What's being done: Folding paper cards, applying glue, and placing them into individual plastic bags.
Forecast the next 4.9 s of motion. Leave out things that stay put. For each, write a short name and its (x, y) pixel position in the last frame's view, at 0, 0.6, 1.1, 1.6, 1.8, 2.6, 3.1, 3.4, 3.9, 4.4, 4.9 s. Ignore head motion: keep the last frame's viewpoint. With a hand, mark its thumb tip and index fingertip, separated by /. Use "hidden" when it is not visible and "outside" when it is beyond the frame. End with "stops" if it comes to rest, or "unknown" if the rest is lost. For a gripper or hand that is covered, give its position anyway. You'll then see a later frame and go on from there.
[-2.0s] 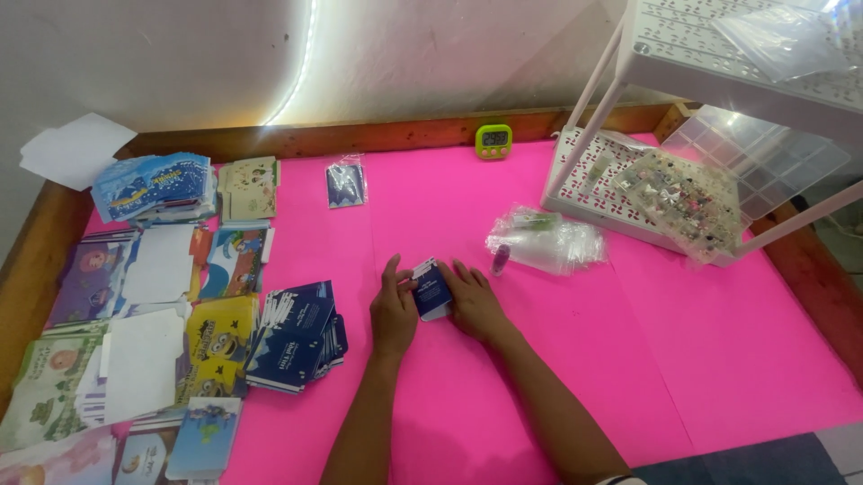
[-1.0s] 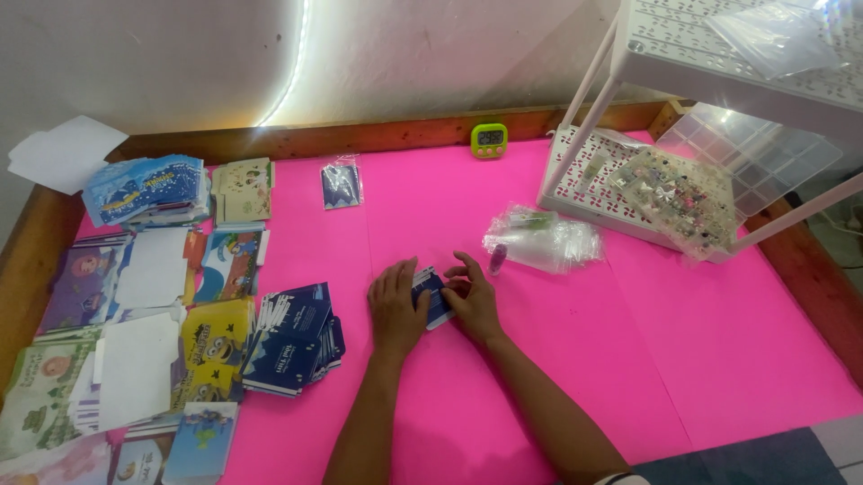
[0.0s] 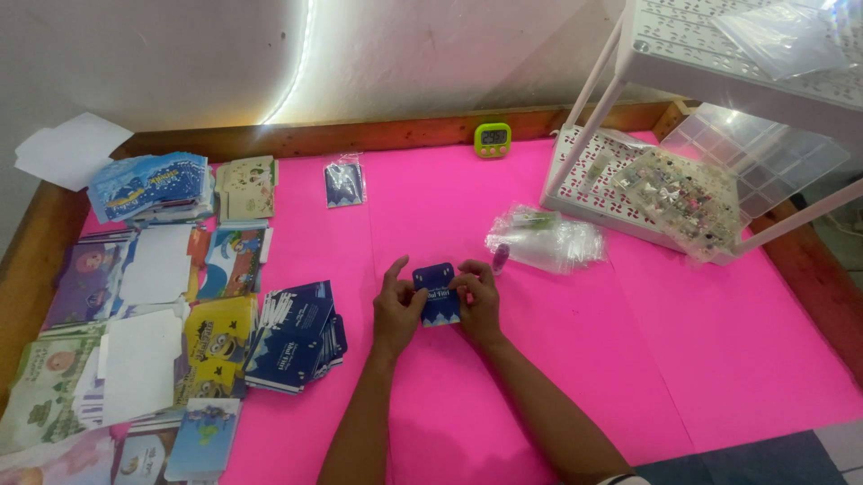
dark blue paper card envelope: (437, 295) (433, 289) (432, 288) (427, 280) (421, 274) (429, 300) (427, 300) (427, 299) (427, 290) (395, 265) (408, 276)
small clear plastic bag: hidden hidden (567, 251) (447, 271) (433, 282) (437, 305) (443, 316) (447, 320) (446, 322) (440, 326) (447, 329)
left hand: (421, 291)/(403, 259) (418, 289)/(404, 260) (419, 288)/(417, 270) (416, 283)/(424, 276) (421, 282)/(418, 271) (433, 296)/(428, 298) (438, 299)/(428, 300) (436, 298)/(428, 301) (424, 288)/(427, 286) (395, 284)/(358, 252) (398, 284)/(382, 255)
right hand: (455, 285)/(450, 287) (535, 252)/(540, 248) (558, 239)/(560, 238) (458, 269)/(461, 266) (445, 275)/(447, 274) (438, 283)/(437, 270) (439, 286)/(438, 277) (443, 283)/(443, 276) (439, 286)/(440, 280) (432, 303)/(433, 294) (431, 303)/(432, 293)

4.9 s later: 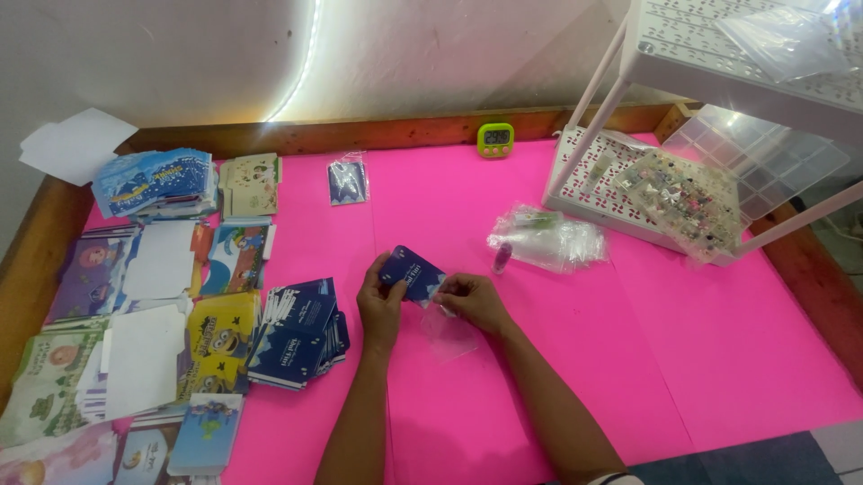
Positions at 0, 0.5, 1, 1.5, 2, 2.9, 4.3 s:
dark blue paper card envelope: (411, 275) (413, 280) (406, 285) (409, 293) (411, 301) (422, 307) (444, 303)
left hand: (401, 283)/(385, 254) (399, 287)/(390, 256) (407, 282)/(384, 257) (412, 285)/(387, 256) (411, 287)/(399, 261) (420, 289)/(419, 272) (429, 290)/(427, 280)
right hand: (434, 302)/(435, 293) (438, 301)/(438, 285) (434, 305)/(432, 277) (437, 297)/(430, 289) (434, 304)/(432, 289) (436, 309)/(429, 285) (445, 285)/(444, 262)

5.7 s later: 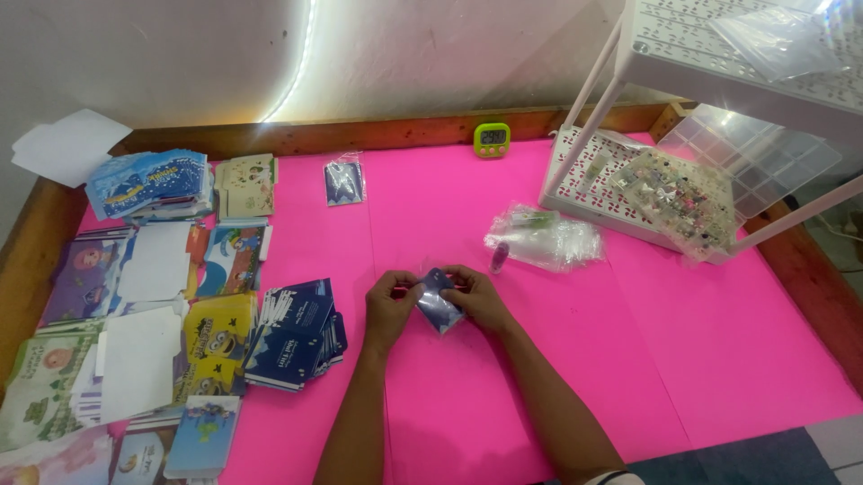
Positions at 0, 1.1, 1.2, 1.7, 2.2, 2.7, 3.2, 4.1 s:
dark blue paper card envelope: (438, 302) (439, 299) (438, 300) (437, 297) (440, 298) (426, 286) (422, 288) (398, 238)
small clear plastic bag: (437, 299) (438, 297) (435, 296) (435, 293) (437, 294) (424, 282) (419, 284) (395, 239)
left hand: (422, 288)/(416, 281) (425, 291)/(418, 290) (424, 290)/(414, 291) (423, 289)/(420, 276) (427, 291)/(426, 277) (412, 283)/(409, 272) (403, 277)/(400, 269) (380, 277)/(372, 261)
right hand: (439, 296)/(436, 271) (441, 293)/(440, 274) (440, 296)/(437, 274) (435, 301)/(430, 282) (437, 300)/(432, 278) (440, 298)/(437, 267) (444, 290)/(434, 280) (420, 256)/(414, 239)

